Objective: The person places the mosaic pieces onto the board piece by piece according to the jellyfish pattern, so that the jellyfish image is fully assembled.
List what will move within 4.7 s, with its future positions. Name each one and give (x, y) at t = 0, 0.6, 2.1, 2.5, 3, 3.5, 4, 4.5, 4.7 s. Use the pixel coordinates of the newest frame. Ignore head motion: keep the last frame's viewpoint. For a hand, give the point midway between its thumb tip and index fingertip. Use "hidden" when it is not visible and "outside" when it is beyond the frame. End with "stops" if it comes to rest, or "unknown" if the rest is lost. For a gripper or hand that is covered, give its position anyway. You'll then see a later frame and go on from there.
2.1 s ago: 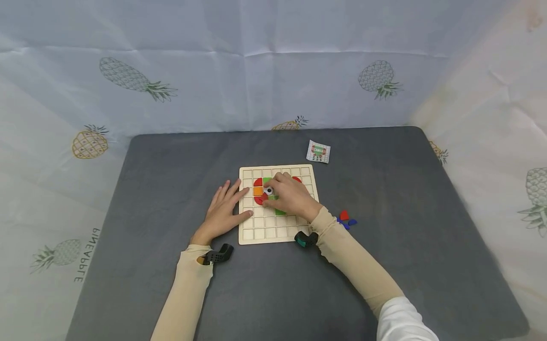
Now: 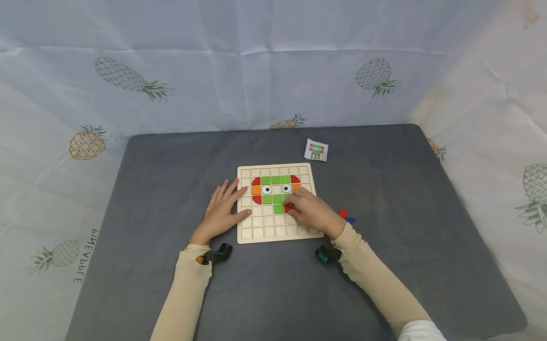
red quarter-circle tile: (343, 214) (343, 214) (343, 214) (343, 213) (344, 208) (333, 193) (296, 187) (272, 198) (270, 201)
right hand: (286, 211) (282, 215) (345, 210) (345, 215) (347, 211) (336, 193) (298, 183) (272, 194) (269, 198)

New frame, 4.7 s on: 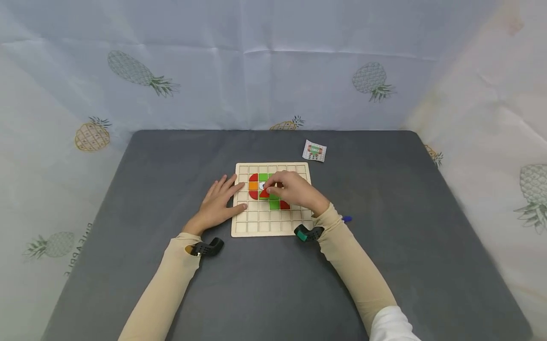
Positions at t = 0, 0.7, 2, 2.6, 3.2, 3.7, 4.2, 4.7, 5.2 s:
red quarter-circle tile: (265, 193) (263, 203) stops
blue half-circle tile: hidden hidden hidden (330, 217) (330, 217) (329, 217) (327, 207) (310, 199) (289, 207)
right hand: (265, 191) (259, 199) (278, 183) (322, 191) (328, 209) (330, 218) (328, 208) (310, 200) (288, 208)

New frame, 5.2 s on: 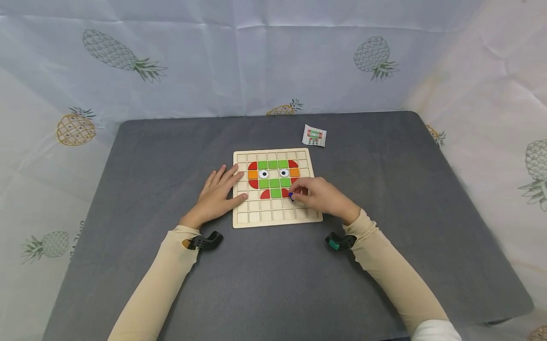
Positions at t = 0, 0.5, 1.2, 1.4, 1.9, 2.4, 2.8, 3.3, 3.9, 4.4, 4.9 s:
blue half-circle tile: (326, 208) (326, 208) (326, 208) (326, 208) (326, 208) (324, 206) (324, 206) (291, 210) (289, 210) stops
right hand: (291, 197) (286, 204) (291, 199) (300, 193) (325, 197) (324, 208) (325, 207) (289, 211) (284, 213) (290, 204) (290, 206)

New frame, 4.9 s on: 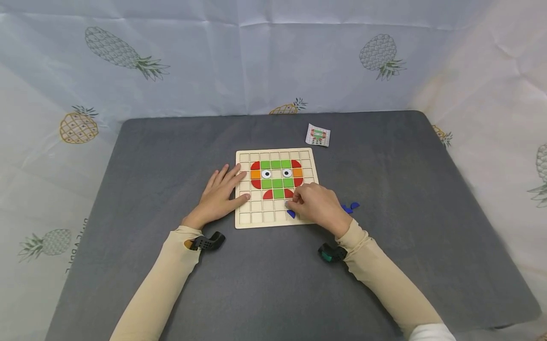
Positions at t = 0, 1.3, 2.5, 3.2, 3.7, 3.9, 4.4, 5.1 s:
blue half-circle tile: (355, 206) hidden (354, 207) (345, 188) (317, 174) (305, 174) (283, 189) (278, 204)
right hand: (292, 207) (332, 188) (356, 210) (347, 190) (319, 177) (306, 176) (284, 190) (279, 205)

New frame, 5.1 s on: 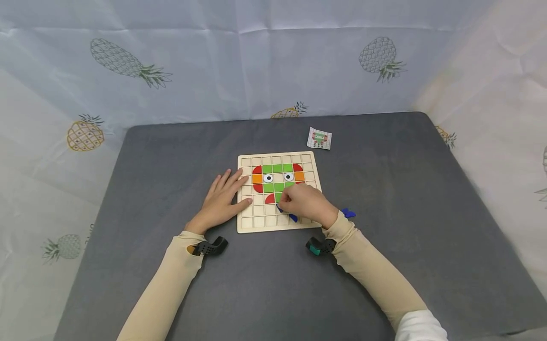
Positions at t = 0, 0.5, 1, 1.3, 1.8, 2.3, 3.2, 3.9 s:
blue half-circle tile: hidden hidden (345, 212) (345, 212) (345, 212) (345, 211) (339, 203) (324, 195)
right hand: (280, 209) (284, 198) (307, 185) (329, 193) (343, 199) (345, 210) (342, 208) (323, 198)

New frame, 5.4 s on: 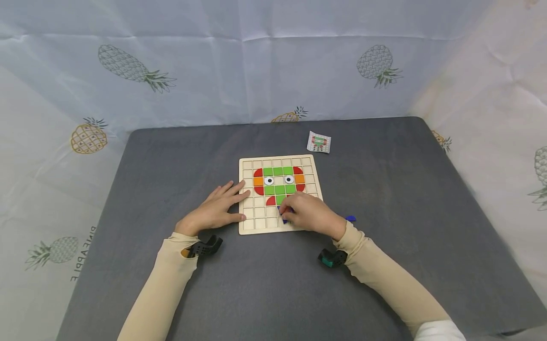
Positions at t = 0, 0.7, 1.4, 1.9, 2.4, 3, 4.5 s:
blue half-circle tile: (350, 219) (350, 219) (350, 219) (350, 219) (350, 219) (350, 218) (291, 186)
right hand: (281, 218) (280, 221) (300, 204) (334, 205) (348, 215) (349, 222) (290, 185)

